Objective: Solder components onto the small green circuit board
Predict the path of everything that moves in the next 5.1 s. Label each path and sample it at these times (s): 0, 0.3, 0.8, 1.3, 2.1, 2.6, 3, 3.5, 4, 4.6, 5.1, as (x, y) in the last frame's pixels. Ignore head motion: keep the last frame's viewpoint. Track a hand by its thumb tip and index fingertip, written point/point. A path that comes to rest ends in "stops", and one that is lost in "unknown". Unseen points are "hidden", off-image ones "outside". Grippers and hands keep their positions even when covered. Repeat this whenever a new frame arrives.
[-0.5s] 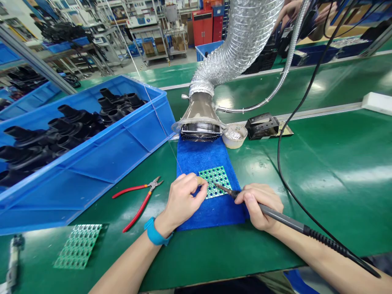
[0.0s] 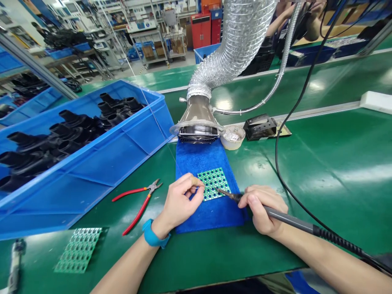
gray soldering iron: (279, 216) (281, 218) (276, 228) (286, 224) (287, 209) (288, 210) (292, 210) (280, 220) (296, 210) (287, 206) (296, 195)
thin silver solder wire: (172, 153) (176, 154) (181, 152) (170, 152) (183, 151) (182, 152) (174, 151) (176, 154) (185, 153) (185, 153) (164, 153)
left hand: (201, 186)/(204, 192) (205, 191)/(207, 196) (213, 193)/(215, 197) (197, 181)/(197, 185) (216, 190)/(218, 192) (215, 190)/(217, 192) (204, 184)/(207, 184) (213, 193)/(215, 198) (216, 189)/(220, 192) (218, 189)/(222, 192) (198, 180)/(197, 182)
right hand: (249, 196)/(242, 210) (250, 197)/(243, 213) (243, 205)/(240, 218) (251, 200)/(244, 214) (254, 188)/(248, 206) (253, 190)/(249, 206) (257, 188)/(251, 205) (246, 193)/(237, 200) (263, 186)/(252, 204) (257, 185)/(248, 206) (276, 171)/(255, 178)

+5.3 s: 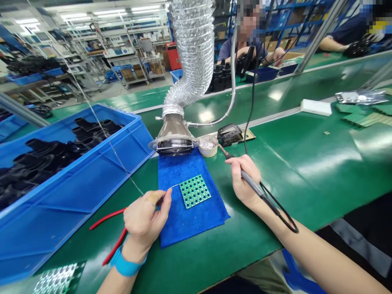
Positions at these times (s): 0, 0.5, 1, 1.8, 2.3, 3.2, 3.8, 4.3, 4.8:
gray soldering iron: (248, 178) (237, 174) (220, 200) (250, 238) (246, 234) (240, 225) (248, 231) (245, 231) (248, 231)
thin silver solder wire: (132, 180) (136, 172) (147, 171) (146, 168) (145, 169) (145, 171) stops
left hand: (169, 191)/(166, 195) (181, 195)/(181, 197) (189, 197)/(191, 201) (171, 190)/(167, 194) (170, 191)/(166, 195) (171, 189)/(167, 192) (171, 193)/(167, 197) (172, 194)/(168, 198) (174, 193)/(171, 199)
right hand: (236, 162)/(225, 164) (225, 161)/(217, 156) (203, 190)/(201, 191) (231, 217)/(217, 219) (227, 213)/(214, 214) (223, 206)/(214, 200) (226, 211)/(218, 215) stops

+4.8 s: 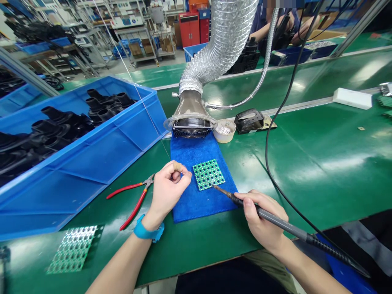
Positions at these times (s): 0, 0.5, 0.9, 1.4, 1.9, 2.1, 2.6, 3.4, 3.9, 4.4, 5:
gray soldering iron: (271, 217) (265, 176) (256, 176) (249, 176) (256, 177) (255, 178) (251, 182) (261, 177) (259, 178) (255, 183) (266, 185)
thin silver solder wire: (164, 147) (164, 139) (165, 140) (166, 141) (167, 141) (167, 142) (169, 142) (171, 141) (173, 142) (176, 146) (174, 141)
left hand: (189, 173)/(187, 178) (185, 151)/(182, 153) (185, 158)/(184, 163) (188, 158)/(188, 163) (191, 160)/(190, 165) (193, 161)/(192, 167) (200, 164)/(201, 169) (197, 163)/(200, 167) (202, 167)/(204, 172) (208, 170)/(209, 173) (198, 167)/(201, 170)
right hand: (246, 196)/(236, 198) (246, 160)/(235, 165) (238, 162)/(229, 168) (230, 163)/(224, 169) (237, 163)/(229, 170) (236, 164)/(227, 171) (233, 167)/(225, 174) (239, 163)/(230, 169) (239, 165)/(230, 173) (235, 170)/(228, 178) (242, 170)/(234, 178)

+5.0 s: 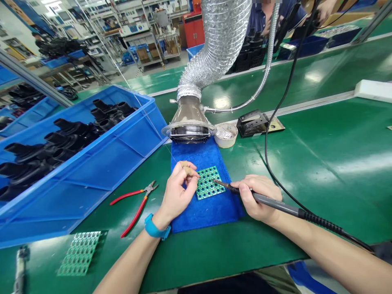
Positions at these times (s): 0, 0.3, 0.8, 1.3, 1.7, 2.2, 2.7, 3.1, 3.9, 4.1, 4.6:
gray soldering iron: (267, 201) (266, 201) (262, 203) (260, 205) (277, 211) (279, 223) (267, 224) (266, 225) (276, 229) (275, 228) (282, 229)
thin silver solder wire: (170, 150) (173, 152) (175, 152) (149, 154) (101, 175) (163, 158) (165, 157) (170, 158) (171, 161) (171, 160) (169, 157)
left hand: (196, 176)/(199, 179) (201, 181)/(205, 184) (204, 183)/(208, 185) (189, 171)/(190, 171) (164, 174)/(154, 181) (199, 187)/(202, 190) (203, 189)/(206, 193) (205, 191)/(209, 192) (204, 196)/(208, 201) (204, 196)/(209, 201) (204, 193)/(206, 195)
right hand: (241, 182)/(232, 190) (241, 185)/(232, 193) (236, 186)/(229, 194) (237, 189)/(229, 197) (248, 189)/(236, 197) (255, 201)/(243, 203) (245, 201)/(235, 206) (244, 202)/(235, 208) (250, 205)/(239, 211) (250, 204)/(239, 211) (254, 203)/(240, 206)

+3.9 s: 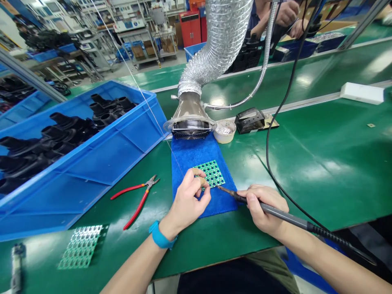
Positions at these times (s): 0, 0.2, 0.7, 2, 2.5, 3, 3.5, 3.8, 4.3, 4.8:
gray soldering iron: (273, 211) (272, 210) (277, 210) (238, 174) (263, 172) (259, 174) (257, 174) (255, 175) (261, 176) (259, 178)
thin silver solder wire: (173, 154) (173, 153) (172, 150) hidden (201, 158) (165, 147) (164, 147) (167, 146) (169, 147) (172, 148)
right hand: (249, 192)/(239, 197) (249, 190)/(239, 197) (253, 189)/(240, 192) (226, 164)/(224, 164) (242, 161)/(231, 165) (241, 163)/(231, 167) (237, 164)/(227, 167) (235, 164)/(226, 168) (241, 165)/(231, 170) (238, 166)/(229, 171)

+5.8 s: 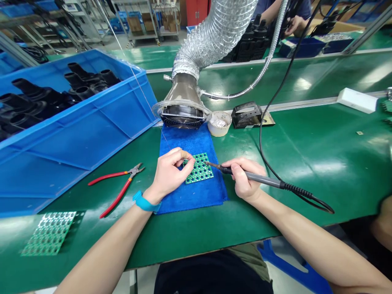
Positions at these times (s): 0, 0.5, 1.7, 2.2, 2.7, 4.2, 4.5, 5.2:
gray soldering iron: (254, 177) (249, 182) (253, 185) (258, 185) (265, 205) (267, 208) (266, 207) (269, 177)
thin silver solder wire: (164, 136) (168, 136) (170, 134) (108, 115) (153, 149) (164, 147) (164, 147) (143, 143)
left hand: (193, 159)/(193, 163) (200, 162)/(199, 166) (200, 167)/(200, 170) (170, 143)/(165, 144) (194, 172)/(189, 176) (197, 179)/(200, 182) (198, 180)/(201, 181) (186, 158)/(179, 162)
right hand: (233, 163)/(222, 168) (229, 167)/(219, 173) (231, 170)/(222, 177) (235, 170)/(225, 177) (243, 185)/(230, 187) (242, 188)/(230, 191) (242, 189)/(229, 190) (247, 160)/(235, 164)

